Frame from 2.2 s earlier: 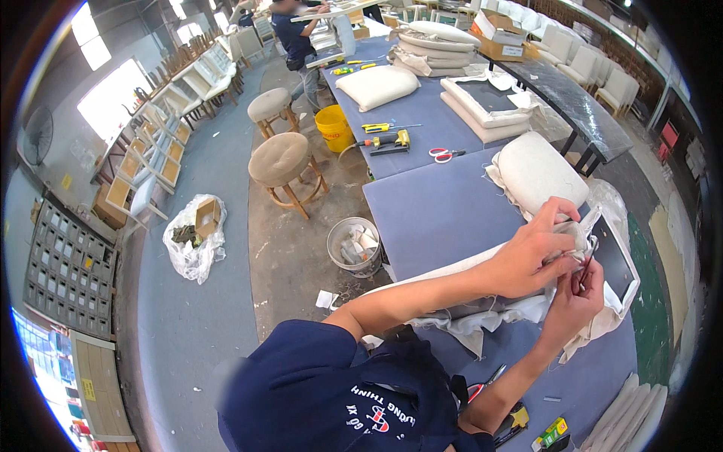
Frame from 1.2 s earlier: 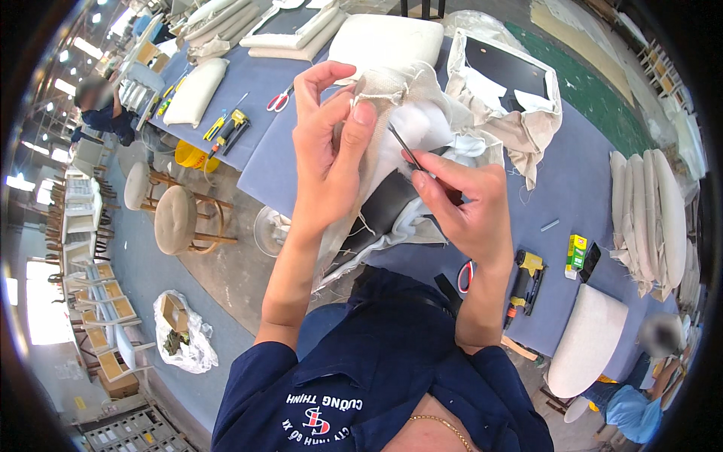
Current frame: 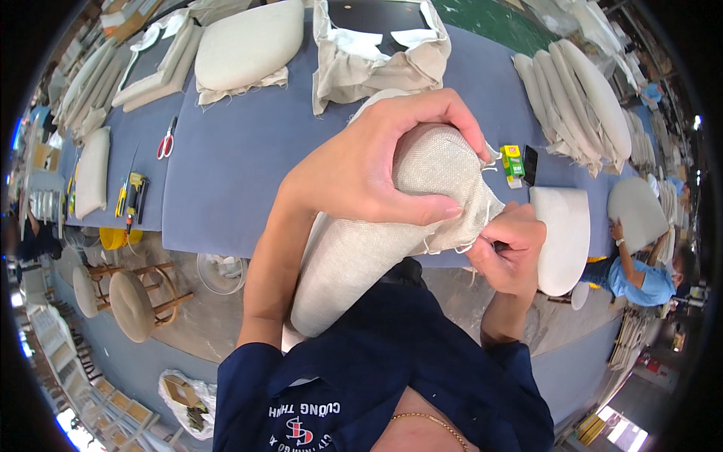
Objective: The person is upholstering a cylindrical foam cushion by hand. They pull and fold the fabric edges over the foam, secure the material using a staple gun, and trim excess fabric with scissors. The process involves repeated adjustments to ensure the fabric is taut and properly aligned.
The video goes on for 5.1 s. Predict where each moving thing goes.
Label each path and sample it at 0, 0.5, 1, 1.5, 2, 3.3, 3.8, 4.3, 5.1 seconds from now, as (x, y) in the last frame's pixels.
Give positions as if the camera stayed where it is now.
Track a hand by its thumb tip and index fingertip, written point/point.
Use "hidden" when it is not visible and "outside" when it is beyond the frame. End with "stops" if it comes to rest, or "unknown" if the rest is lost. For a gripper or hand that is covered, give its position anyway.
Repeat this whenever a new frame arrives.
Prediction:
beige fabric-covered curved cushion: (384, 220) (398, 219) (393, 210) (398, 217) (213, 243) (273, 162) (292, 164) (312, 170) (322, 198)
thin metal tucking tool: (497, 245) (477, 263) (470, 279) (451, 286) hidden hidden hidden (397, 215) (397, 215)
left hand: (447, 210)/(476, 152) (439, 223)/(473, 166) (414, 238)/(453, 171) (413, 247)/(455, 178) (236, 249)/(190, 200) (292, 234)/(226, 204) (289, 260)/(252, 219) (287, 267)/(264, 250) (311, 266)/(268, 226)
right hand: (459, 240)/(458, 242) (452, 247)/(449, 247) (440, 261)/(441, 262) (424, 269)/(425, 264) (428, 196)/(425, 206) (241, 194)/(237, 168) (304, 225)/(304, 206) (306, 263)/(325, 240) (326, 276)/(312, 273)

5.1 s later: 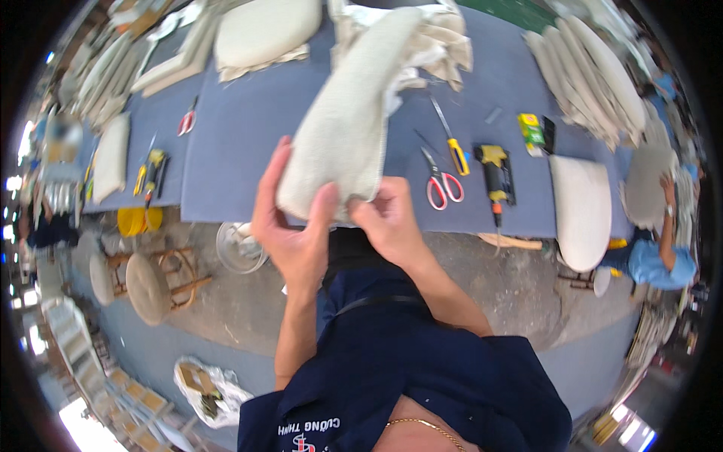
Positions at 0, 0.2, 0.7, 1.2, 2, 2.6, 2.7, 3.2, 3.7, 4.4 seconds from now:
beige fabric-covered curved cushion: (345, 119) (346, 120) (324, 123) (314, 135) (283, 144) (288, 139) (282, 126) (314, 70) (288, 81) (296, 93)
thin metal tucking tool: (427, 142) (427, 142) hidden hidden hidden hidden hidden (424, 158) (397, 111) (361, 139)
yellow-handled screwdriver: (452, 142) (452, 142) (462, 125) outside (161, 135) (338, 13) (435, 42) (450, 95) stops
left hand: (333, 186)/(289, 147) (326, 196)/(283, 155) (335, 191)/(280, 149) (341, 184)/(280, 136) (321, 174)/(253, 134) (316, 178)/(260, 135) (296, 173)/(248, 137) (238, 159)/(213, 142) (242, 154)/(232, 148) (300, 180)/(289, 165)
right hand: (348, 203)/(334, 200) (403, 151)/(399, 152) (451, 139)/(455, 130) unknown

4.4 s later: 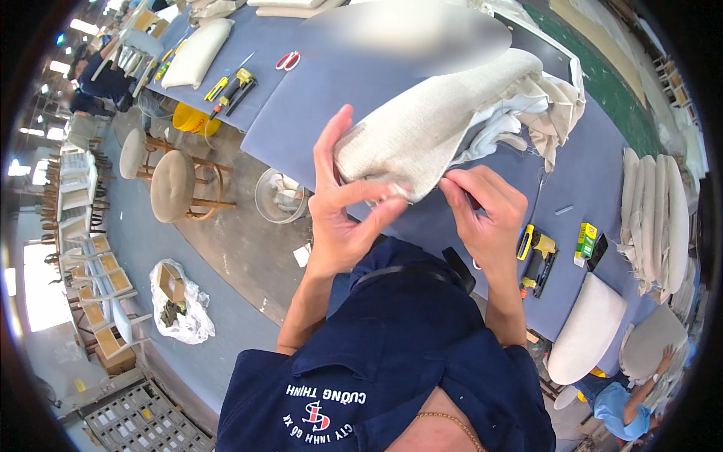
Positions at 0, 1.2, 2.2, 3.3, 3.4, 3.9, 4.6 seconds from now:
beige fabric-covered curved cushion: (441, 124) (444, 184) (514, 190) (531, 202) (532, 203) (530, 179) (453, 99)
thin metal tucking tool: (458, 183) (469, 261) (549, 285) (558, 268) (559, 267) (558, 276) (516, 212)
left hand: (402, 206)/(401, 188) (434, 298)/(433, 242) (513, 284)/(522, 246) (511, 295)/(530, 247) (514, 295)/(530, 248) (525, 275)/(546, 210) (446, 162)/(421, 114)
right hand: (443, 183)/(451, 178) (480, 275)/(483, 260) (533, 290)/(541, 287) (529, 297)/(540, 287) (531, 297)/(542, 283) (549, 283)/(555, 278) (525, 111)/(526, 85)

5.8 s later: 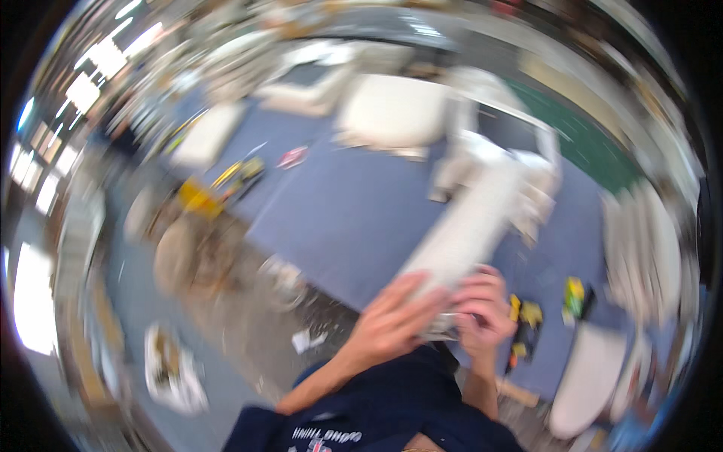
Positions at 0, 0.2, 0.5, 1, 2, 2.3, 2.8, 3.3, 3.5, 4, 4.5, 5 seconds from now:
beige fabric-covered curved cushion: (465, 243) (475, 242) (492, 257) (495, 272) (401, 236) (395, 241) (392, 239) (411, 240) (410, 246) (433, 260) (437, 261) (441, 253)
yellow pneumatic staple gun: (526, 330) (526, 330) (526, 330) (526, 330) (526, 330) (526, 330) (526, 330) (526, 318) (548, 317) (492, 342) (460, 358) (477, 356)
left hand: (422, 331)/(440, 300) (412, 322)/(406, 291) (431, 324)/(429, 293) (418, 334)/(421, 310) (359, 299)/(363, 264) (355, 291)/(342, 240) (369, 291)/(359, 255) (394, 291)/(391, 258) (395, 297)/(389, 268) (406, 307)/(407, 279) (404, 314)/(411, 284) (405, 308)/(397, 264)
right hand: (448, 313)/(456, 307) (434, 312)/(441, 316) (432, 282)/(422, 272) (418, 297)/(416, 295) (378, 281)/(367, 272) (378, 290)/(370, 280) (458, 295)/(466, 280) (518, 326)/(537, 316) (539, 324)/(549, 310) (468, 352)/(471, 341) (431, 371)/(438, 354) (446, 365)/(457, 345)

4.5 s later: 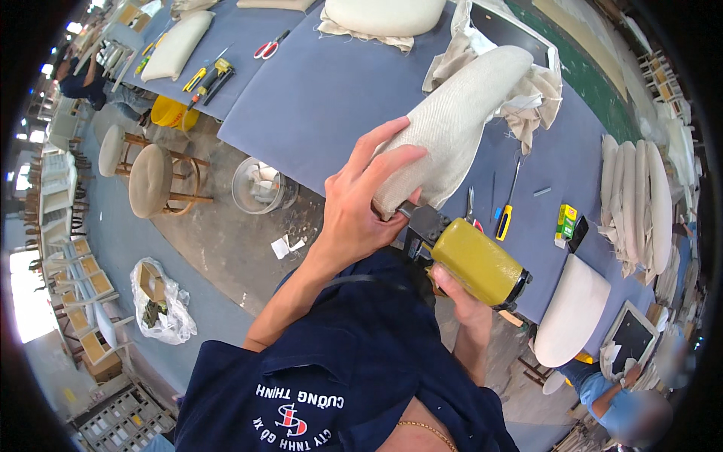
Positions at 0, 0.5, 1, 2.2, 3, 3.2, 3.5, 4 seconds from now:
beige fabric-covered curved cushion: (452, 130) (458, 120) (449, 62) (407, 80) (404, 77) (399, 82) (399, 74) (412, 68)
yellow pneumatic staple gun: (465, 260) (485, 262) (527, 197) (466, 64) (460, 110) (447, 122) (426, 108) (432, 96)
left hand: (402, 194)/(419, 151) (406, 186)/(404, 119) (360, 104)/(386, 52) (405, 41)/(419, 8) (404, 34)/(414, 18) (395, 33)/(398, 56) (377, 46)/(368, 31) (368, 74)/(394, 22)
right hand: (428, 272)/(437, 252) (447, 266)/(463, 243) (506, 195)/(510, 191) (440, 68)/(443, 61) (431, 115)/(434, 101) (419, 128)/(423, 116) (399, 116)/(403, 107) (402, 105)/(405, 97)

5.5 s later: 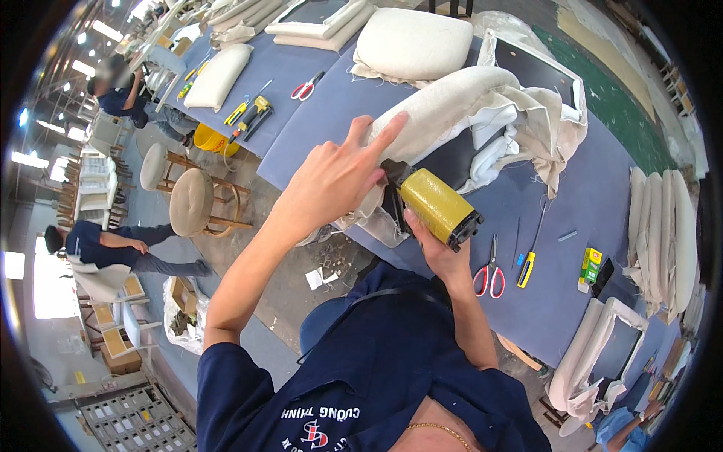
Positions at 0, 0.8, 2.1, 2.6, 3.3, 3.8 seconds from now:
beige fabric-covered curved cushion: (435, 136) (409, 155) (431, 157) (434, 161) (430, 167) (437, 182)
yellow pneumatic staple gun: (432, 208) (455, 202) (425, 250) (415, 272) (412, 282) (504, 267)
left hand: (371, 172)/(399, 114) (373, 151)/(379, 128) (362, 209)/(390, 162) (358, 223)/(388, 167) (351, 228)/(365, 190) (394, 257)/(380, 180)
right hand: (406, 215)/(408, 206) (430, 213)/(431, 213) (396, 264)/(402, 240) (391, 280)/(396, 258) (389, 292)/(401, 255) (481, 271)/(492, 257)

